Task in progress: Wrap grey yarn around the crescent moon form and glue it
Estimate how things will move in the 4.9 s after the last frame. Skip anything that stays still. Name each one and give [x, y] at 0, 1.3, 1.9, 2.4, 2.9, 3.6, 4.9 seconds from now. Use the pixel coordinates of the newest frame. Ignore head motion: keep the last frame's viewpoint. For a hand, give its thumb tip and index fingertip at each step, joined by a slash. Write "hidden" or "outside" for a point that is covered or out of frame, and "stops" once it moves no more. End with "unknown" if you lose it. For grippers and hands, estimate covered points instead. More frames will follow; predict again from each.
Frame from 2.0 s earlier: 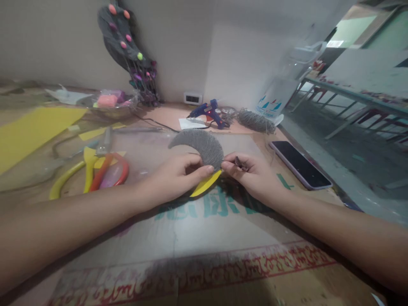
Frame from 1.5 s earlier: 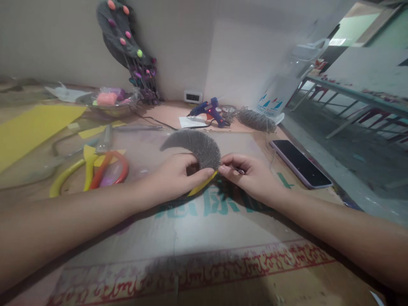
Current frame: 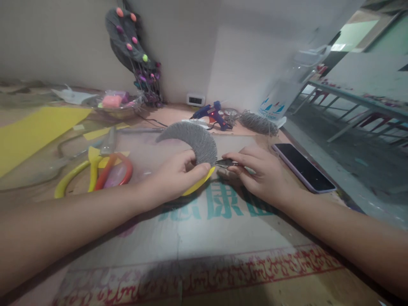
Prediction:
yarn-wrapped crescent moon: [203, 144] [205, 146] [205, 146] [210, 148] [219, 144] [222, 140] [214, 147]
small dark thread snips: [226, 163] [227, 165] [227, 166] [244, 167] [247, 165] [253, 158] [242, 175]
left hand: [211, 164]/[211, 170] [212, 166]/[211, 172] [213, 168]/[213, 174] [216, 170]/[205, 179] [218, 170]/[202, 182] [215, 164]/[206, 180] [216, 175]/[210, 181]
right hand: [232, 166]/[223, 159] [230, 169]/[222, 162] [231, 169]/[224, 166] [225, 168]/[225, 165] [226, 165]/[228, 171] [231, 161]/[231, 163] [219, 175]/[222, 178]

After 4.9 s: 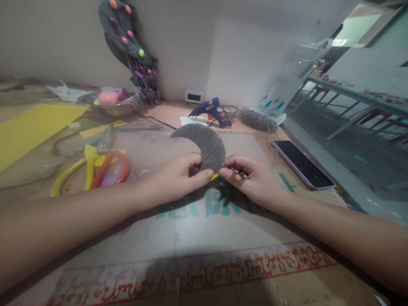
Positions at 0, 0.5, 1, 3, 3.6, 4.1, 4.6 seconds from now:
small dark thread snips: [240, 173] [243, 169] [225, 161] [239, 153] [242, 163] [240, 167] [240, 167]
left hand: [214, 172]/[208, 179] [211, 170]/[206, 178] [209, 167]/[206, 177] [209, 168]/[210, 174] [215, 168]/[208, 179] [215, 170]/[208, 181] [216, 168]/[211, 171]
right hand: [217, 172]/[221, 175] [222, 165]/[224, 167] [229, 166]/[223, 161] [230, 158]/[229, 155] [222, 165]/[227, 174] [221, 167]/[225, 174] [222, 170]/[224, 175]

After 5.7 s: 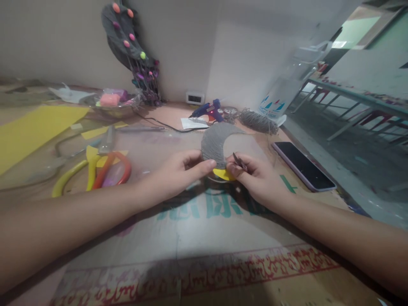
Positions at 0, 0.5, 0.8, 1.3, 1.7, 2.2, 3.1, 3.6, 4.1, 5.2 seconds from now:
yarn-wrapped crescent moon: [213, 144] [212, 142] [209, 143] [205, 141] [203, 140] [203, 140] [203, 142] [204, 140] [204, 141] [206, 144]
small dark thread snips: [240, 162] [239, 173] [237, 168] [231, 159] [229, 165] [227, 164] [228, 165] [227, 165] [227, 165] [226, 169]
left hand: [217, 163]/[216, 172] [219, 168]/[217, 174] [217, 170]/[216, 176] [213, 163]/[217, 162] [212, 163]/[217, 161] [211, 161]/[213, 165] [211, 162]/[215, 161] [212, 163]/[212, 169] stops
right hand: [226, 164]/[230, 175] [222, 176]/[225, 177] [223, 172]/[221, 176] [235, 165]/[224, 155] [233, 168]/[223, 161] [232, 168]/[224, 160] [232, 169]/[224, 162] [231, 170]/[223, 162] [231, 170]/[223, 162] [231, 173]/[222, 166]

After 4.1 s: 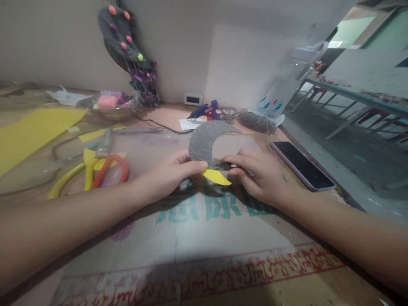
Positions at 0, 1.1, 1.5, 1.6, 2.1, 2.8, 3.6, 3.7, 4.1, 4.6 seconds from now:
yarn-wrapped crescent moon: [202, 142] [204, 145] [204, 143] [203, 142] [204, 143] [212, 146] stops
small dark thread snips: [226, 166] [225, 170] [228, 165] [227, 166] [228, 172] [239, 174] stops
left hand: [210, 164]/[211, 168] [211, 166]/[213, 170] [211, 166]/[210, 174] [211, 165]/[210, 173] [214, 166]/[215, 171] [218, 173]/[217, 181] [214, 166]/[214, 176] [214, 165]/[212, 176] [215, 167]/[216, 176] [214, 166]/[210, 177]
right hand: [230, 171]/[221, 163] [230, 174]/[221, 167] [232, 170]/[222, 164] [232, 171]/[223, 163] [232, 176]/[224, 170] [223, 177]/[222, 179] stops

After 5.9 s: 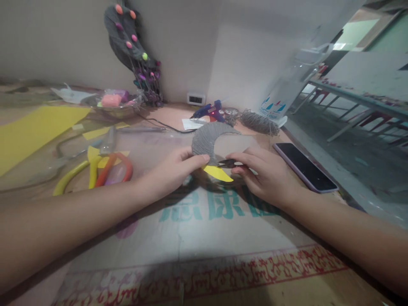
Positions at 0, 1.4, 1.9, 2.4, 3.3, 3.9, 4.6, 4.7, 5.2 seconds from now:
yarn-wrapped crescent moon: [204, 140] [206, 143] [207, 144] [207, 145] [223, 148] [218, 144] [220, 145] [221, 147] [213, 147]
small dark thread snips: [229, 163] [231, 167] [228, 167] [226, 168] [237, 169] [237, 170] [243, 167] [244, 167] [245, 163]
left hand: [212, 157]/[214, 162] [213, 160]/[215, 164] [214, 161]/[212, 170] [215, 161]/[213, 170] [220, 166]/[216, 180] [217, 163]/[215, 172] [212, 154]/[211, 171] [215, 159]/[209, 175] [217, 164]/[209, 178]
right hand: [234, 169]/[226, 159] [234, 171]/[227, 165] [231, 173]/[226, 164] [230, 172]/[225, 166] [216, 167]/[229, 173] [223, 173]/[225, 174] [227, 169]/[234, 174] [229, 173]/[236, 178] [230, 167]/[235, 174]

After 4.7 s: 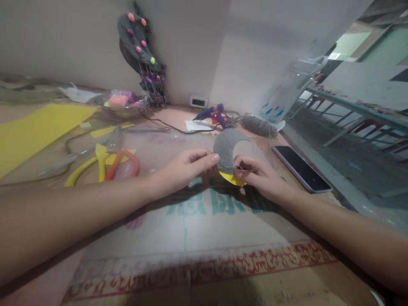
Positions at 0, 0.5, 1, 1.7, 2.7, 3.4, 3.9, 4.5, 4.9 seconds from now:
yarn-wrapped crescent moon: [224, 148] [217, 148] [219, 147] [215, 152] [222, 143] [221, 141] [222, 143] [225, 148] [221, 146]
small dark thread snips: [245, 167] [246, 163] [248, 162] [250, 164] [251, 166] [249, 172] [247, 175] [245, 178] [245, 172]
left hand: [219, 159]/[213, 174] [221, 164]/[212, 176] [222, 172]/[217, 177] [219, 161]/[212, 174] [223, 169]/[214, 176] [222, 167]/[215, 175] [223, 169]/[216, 178] [225, 172]/[214, 181] [222, 168]/[213, 177]
right hand: [231, 172]/[237, 177] [232, 166]/[237, 173] [235, 166]/[238, 173] [236, 168]/[237, 174] [239, 166]/[240, 173] [229, 169]/[231, 171] [232, 171]/[232, 177] [231, 181]/[235, 181] [229, 173]/[233, 178]

